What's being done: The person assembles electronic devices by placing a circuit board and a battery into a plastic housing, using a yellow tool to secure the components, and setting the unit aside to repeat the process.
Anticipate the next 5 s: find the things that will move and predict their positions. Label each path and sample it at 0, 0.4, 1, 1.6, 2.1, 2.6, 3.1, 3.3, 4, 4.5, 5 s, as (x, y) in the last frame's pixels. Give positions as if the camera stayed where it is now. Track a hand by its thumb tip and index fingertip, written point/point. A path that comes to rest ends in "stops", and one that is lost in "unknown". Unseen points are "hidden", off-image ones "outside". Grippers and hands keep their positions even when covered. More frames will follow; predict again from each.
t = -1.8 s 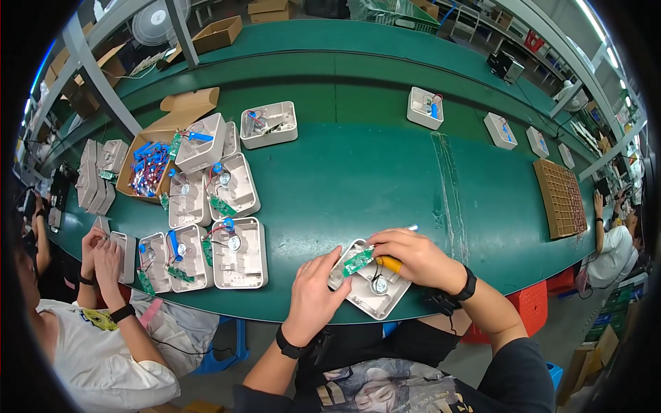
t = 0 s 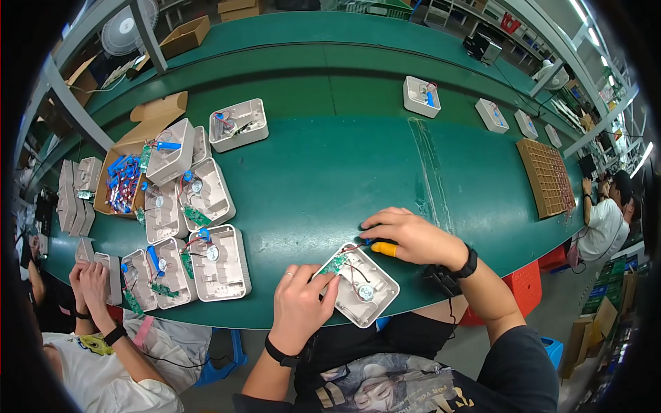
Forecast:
white plastic housing: (358, 285) (360, 280) (353, 282) (347, 284) (346, 282) (344, 282) (342, 282) (350, 289) (369, 103) (391, 91) (391, 91)
white plastic housing: (219, 263) (219, 263) (219, 263) (219, 263) (219, 263) (219, 263) (219, 263) (219, 263) (228, 268) (318, 270) (353, 285)
green circuit board: (188, 264) (188, 264) (188, 264) (188, 264) (188, 264) (188, 264) (188, 264) (188, 264) (194, 249) (320, 230) (320, 233)
blue cylindrical battery: (372, 241) (374, 246) (350, 270) (344, 264) (344, 263) (350, 269) (347, 269) (361, 278) (383, 104) (402, 93) (402, 93)
blue cylindrical battery: (203, 235) (203, 235) (203, 235) (203, 235) (203, 235) (203, 235) (203, 235) (203, 235) (213, 237) (353, 263) (375, 238)
right hand: (379, 246)/(364, 235) (383, 257)/(367, 238) (362, 277)/(349, 260) (351, 270)/(341, 255) (359, 268)/(346, 253) (363, 272)/(350, 258) (366, 301)/(357, 269) (389, 311)/(376, 289) (396, 129)/(389, 119) (368, 243)/(362, 223) (373, 260)/(366, 234)

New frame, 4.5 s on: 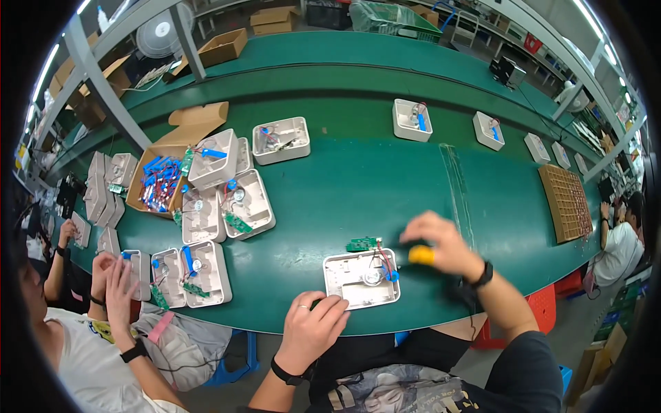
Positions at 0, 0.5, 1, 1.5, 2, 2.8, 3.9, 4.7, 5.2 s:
white plastic housing: (362, 279) (396, 291) (396, 291) (384, 283) (398, 294) (405, 293) (400, 288) (409, 291) (400, 294)
green circuit board: (362, 245) (370, 250) (384, 249) (379, 249) (380, 277) (381, 275) (373, 277) stops
blue cylindrical battery: (393, 275) (416, 255) (422, 246) (427, 239) (427, 239) (427, 239) (414, 249) (423, 254) (404, 276)
left hand: (340, 313)/(344, 303) (376, 260)/(367, 248) (376, 254)/(374, 254) (366, 301)/(342, 264) (378, 291)/(373, 254) (379, 287)/(379, 280) (374, 292)/(372, 289) (377, 294)/(375, 291) unknown
right hand: (408, 257)/(404, 239) (413, 271)/(408, 248) (410, 260)/(401, 249) (404, 260)/(400, 252) (402, 277)/(395, 271) (406, 275)/(398, 269) (411, 292)/(404, 279) (421, 266)/(414, 250) (407, 285)/(403, 275)

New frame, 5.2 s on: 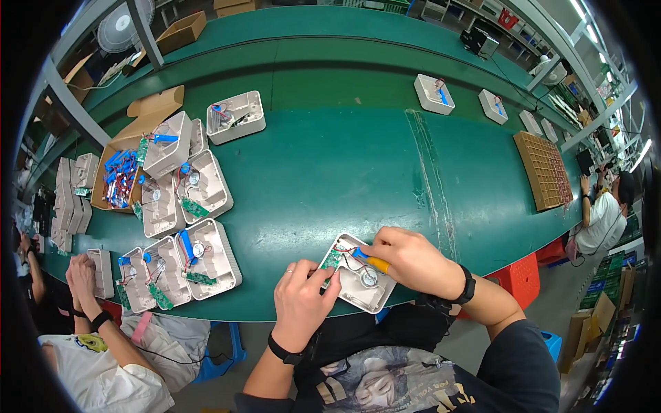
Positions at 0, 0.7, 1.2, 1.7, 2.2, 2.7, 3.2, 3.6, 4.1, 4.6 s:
white plastic housing: (360, 277) (346, 283) (370, 72) (394, 73) stops
white plastic housing: (209, 258) (202, 265) (304, 264) (317, 261) (328, 261) (328, 261) (330, 259) (343, 272) (345, 276) (346, 277)
green circuit board: (200, 279) (194, 284) (289, 281) (296, 257) (306, 232) (320, 241) (322, 234) (322, 250) stops
blue cylindrical battery: (362, 255) (360, 268) (386, 73) (405, 74) stops
blue cylindrical battery: (188, 247) (182, 253) (291, 243) (324, 236) (359, 224) (354, 211) (357, 196) stops
right hand: (371, 263)/(365, 252) (399, 288)/(389, 281) (390, 105)/(384, 97) (362, 216)/(340, 198) (372, 230)/(355, 218) (357, 235)/(345, 224) (350, 236)/(341, 228) (349, 241)/(340, 231) (351, 251)/(344, 241) (352, 250)/(350, 245)

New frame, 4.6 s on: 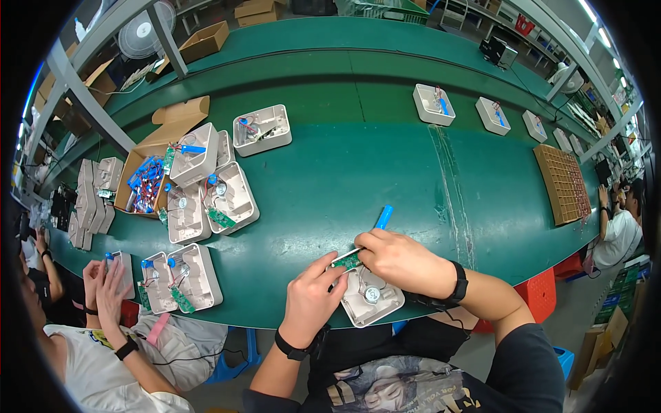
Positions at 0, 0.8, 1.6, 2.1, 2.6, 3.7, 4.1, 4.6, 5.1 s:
white plastic housing: (368, 289) (360, 284) (367, 283) (368, 283) (361, 285) (378, 189) (399, 102) (411, 107) (411, 107)
white plastic housing: (195, 277) (195, 277) (195, 277) (195, 277) (195, 277) (264, 275) (332, 282) stops
green circuit board: (182, 300) (182, 300) (182, 300) (182, 300) (182, 300) (249, 299) (301, 287) (306, 266) (328, 262)
blue cylindrical battery: (383, 217) (383, 217) (383, 217) (394, 242) (367, 269) (395, 185) (411, 103) (421, 109) (421, 109)
blue cylindrical battery: (172, 262) (172, 262) (172, 262) (172, 262) (172, 262) (235, 258) (339, 260) (357, 257) (375, 240)
left hand: (344, 276)/(342, 270) (336, 279)/(334, 273) (343, 277)/(341, 272) (342, 279)/(339, 273) (335, 281)/(333, 275) (304, 312)/(301, 300) (319, 336)/(324, 329) (302, 281)/(295, 274) (319, 275)/(316, 274)
right hand: (375, 265)/(373, 260) (390, 267)/(381, 255) (387, 285)/(376, 269) (396, 252)/(385, 237) (370, 281)/(362, 259) (414, 217)/(410, 208) (412, 124)/(411, 114) (360, 270)/(353, 251) (380, 261)/(372, 244)

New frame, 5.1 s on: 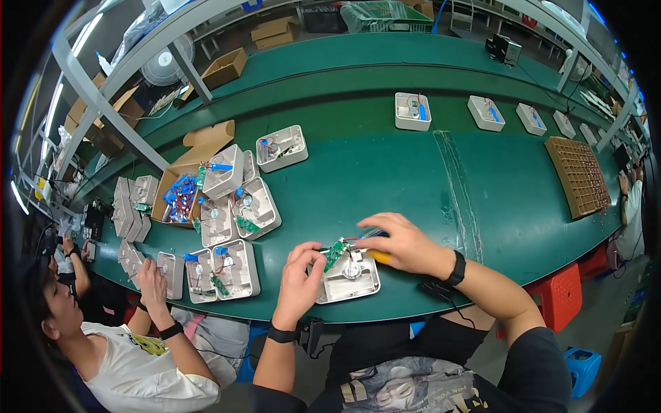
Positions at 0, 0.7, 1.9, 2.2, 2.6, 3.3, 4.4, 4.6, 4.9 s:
white plastic housing: (347, 275) (347, 275) (333, 276) (329, 279) (327, 275) (341, 289) stops
green circuit board: (334, 254) (315, 255) hidden hidden hidden (320, 258) (321, 270) (319, 269) (314, 278)
blue cylindrical battery: (371, 232) hidden (336, 232) (336, 232) (336, 232) hidden hidden hidden hidden
left hand: (321, 260)/(320, 260) (306, 280)/(299, 274) (304, 292)/(295, 278) (302, 293)/(293, 277) (302, 292)/(292, 275) (290, 306)/(273, 285) (301, 276)/(304, 269) (302, 276)/(305, 270) (297, 283)/(300, 277)
right hand: (370, 248)/(361, 233) (344, 259)/(336, 251) (302, 278)/(298, 268) (301, 281)/(298, 271) (302, 275)/(296, 266) (359, 262)/(339, 255) (340, 282)/(324, 274) (335, 280)/(320, 274) (332, 290)/(316, 282)

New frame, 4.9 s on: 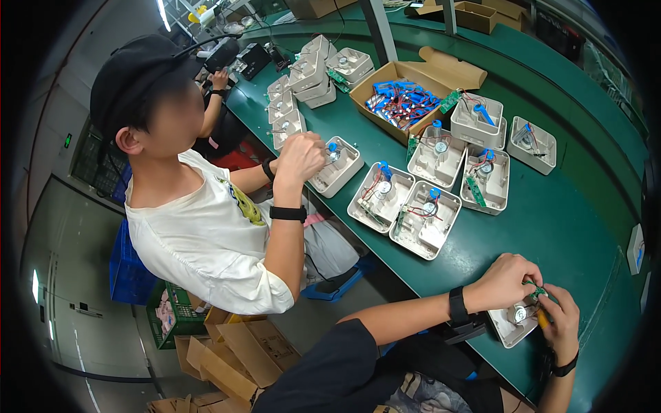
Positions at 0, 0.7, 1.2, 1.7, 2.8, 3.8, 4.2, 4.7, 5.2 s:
white plastic housing: (514, 316) (514, 316) (519, 307) (515, 305) (517, 322) (532, 323) (528, 320) (528, 316) hidden
green circuit board: (536, 291) (546, 270) (538, 289) (539, 264) (520, 296) (545, 300) (540, 300) (538, 295) hidden
left hand: (532, 288)/(535, 284) (529, 279)/(533, 251) (506, 297)/(517, 272) (513, 287)/(521, 267) (513, 308)/(517, 300) (540, 314)/(542, 310) (536, 313)/(538, 310) (535, 307)/(537, 303) unknown
right hand: (539, 311)/(542, 298) (552, 290)/(556, 281) (542, 313)/(547, 304) (550, 284)/(555, 275) (537, 304)/(535, 297) (569, 314)/(570, 298) (556, 328)/(564, 314) (553, 322)/(556, 308) (568, 308)/(569, 293)

